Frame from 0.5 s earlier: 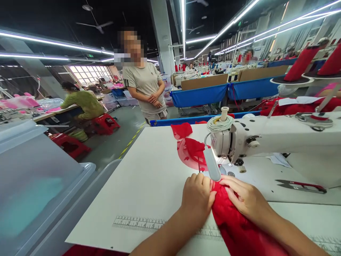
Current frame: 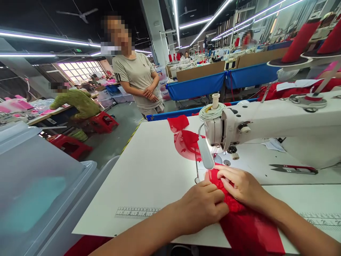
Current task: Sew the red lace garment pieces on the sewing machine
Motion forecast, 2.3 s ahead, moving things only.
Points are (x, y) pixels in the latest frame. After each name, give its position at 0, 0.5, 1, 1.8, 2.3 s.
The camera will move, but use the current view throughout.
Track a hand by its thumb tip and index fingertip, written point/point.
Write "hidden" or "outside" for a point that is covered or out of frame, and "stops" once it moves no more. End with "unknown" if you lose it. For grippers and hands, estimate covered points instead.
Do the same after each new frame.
red lace and mesh garment piece: (242, 217) (231, 208) stops
left hand: (223, 205)/(219, 211) (205, 171)/(202, 179) (204, 173)/(212, 176) (207, 172)/(212, 170) (207, 170)/(210, 176)
right hand: (225, 178)/(220, 183) (231, 178)/(229, 185) (231, 177)/(226, 183) (230, 174)/(227, 181) (232, 175)/(228, 181)

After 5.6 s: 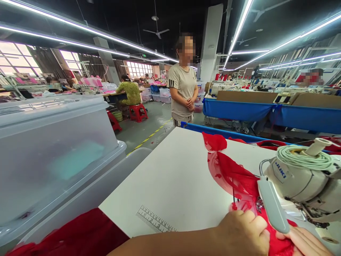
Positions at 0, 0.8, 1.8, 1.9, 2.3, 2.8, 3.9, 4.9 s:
red lace and mesh garment piece: (277, 240) (282, 251) outside outside outside outside outside outside
left hand: outside/(256, 239) outside/(257, 240) outside/(272, 235) outside/(272, 236) outside/(267, 236) outside/(273, 235) outside/(272, 236) outside/(267, 220)

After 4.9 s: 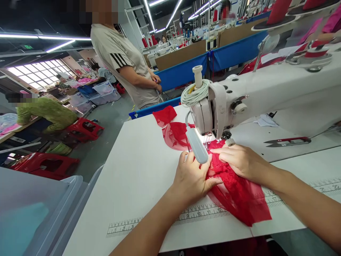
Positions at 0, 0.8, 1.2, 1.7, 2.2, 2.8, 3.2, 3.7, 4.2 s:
red lace and mesh garment piece: (234, 185) (236, 186) (234, 185) (232, 184) (234, 185) (233, 185) (229, 179) (227, 180) (222, 169)
left hand: (224, 182)/(210, 157) (232, 194)/(213, 164) (229, 191)/(213, 159) (226, 188)/(212, 157) (224, 179)/(213, 163) (231, 190)/(213, 164) (226, 186)/(211, 157) (226, 190)/(212, 160) (223, 185)/(211, 160)
right hand: (231, 157)/(225, 167) (235, 160)/(222, 168) (233, 159)/(222, 166) (232, 156)/(219, 162) (234, 159)/(218, 165) (231, 159)/(218, 165) (228, 157)/(218, 161) (226, 161)/(212, 157) (224, 162)/(212, 159)

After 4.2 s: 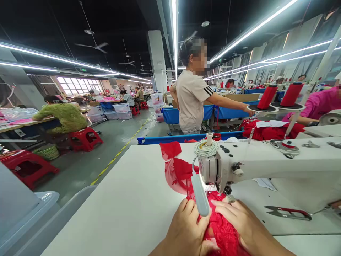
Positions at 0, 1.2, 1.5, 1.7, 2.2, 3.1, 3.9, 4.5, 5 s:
red lace and mesh garment piece: (223, 229) (227, 239) (228, 243) (226, 239) (221, 227) (219, 221) (224, 214) (227, 206) (229, 208)
left hand: (223, 250)/(211, 213) outside/(218, 253) outside outside outside (203, 229)/(210, 229) (221, 228)/(212, 224) (202, 210)/(204, 216) (223, 229)/(207, 218)
right hand: (225, 220)/(212, 212) (240, 227)/(213, 205) (246, 227)/(224, 221) (246, 228)/(227, 224) (245, 236)/(228, 226) (229, 223)/(228, 229) (233, 212)/(231, 215) (246, 209)/(236, 197) (250, 214)/(236, 200)

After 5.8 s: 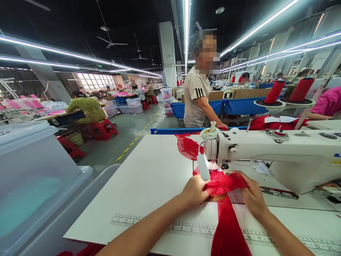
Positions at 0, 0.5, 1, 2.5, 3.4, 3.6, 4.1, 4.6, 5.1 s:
red lace and mesh garment piece: (222, 183) (218, 190) (218, 191) (217, 194) (219, 195) stops
left hand: (206, 192)/(201, 189) (201, 192)/(202, 190) (202, 193)/(203, 196) (218, 212)/(205, 203) (221, 215)/(208, 201) (220, 213)/(210, 200) (224, 214)/(212, 198) (224, 210)/(210, 198) (220, 210)/(212, 189)
right hand: (239, 184)/(228, 176) (233, 192)/(220, 188) (222, 187)/(221, 196) (222, 192)/(220, 198) (223, 192)/(219, 196) (224, 191)/(222, 197) (223, 190)/(221, 196) (225, 189)/(222, 195) (224, 187)/(220, 193)

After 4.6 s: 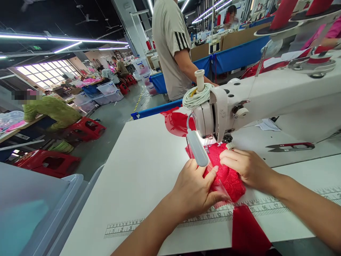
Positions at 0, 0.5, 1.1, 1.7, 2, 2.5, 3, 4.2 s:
red lace and mesh garment piece: (224, 174) (223, 173) (223, 173) (225, 173) (225, 172) (222, 171) (221, 171) (213, 154)
red fabric garment piece: (249, 230) (249, 230) (249, 230) (249, 230) (249, 230) (249, 230) (249, 230) (231, 234)
left hand: (233, 197)/(212, 177) (228, 195)/(212, 166) (226, 190)/(212, 164) (236, 204)/(213, 164) (234, 203)/(213, 163) (227, 192)/(211, 159) (235, 202)/(213, 169) (214, 163)/(202, 173)
right hand: (229, 163)/(225, 170) (227, 162)/(223, 168) (225, 161)/(223, 168) (226, 159)/(225, 167) (226, 158)/(231, 168) (225, 158)/(227, 166) (234, 164)/(218, 164) (224, 163)/(216, 156)

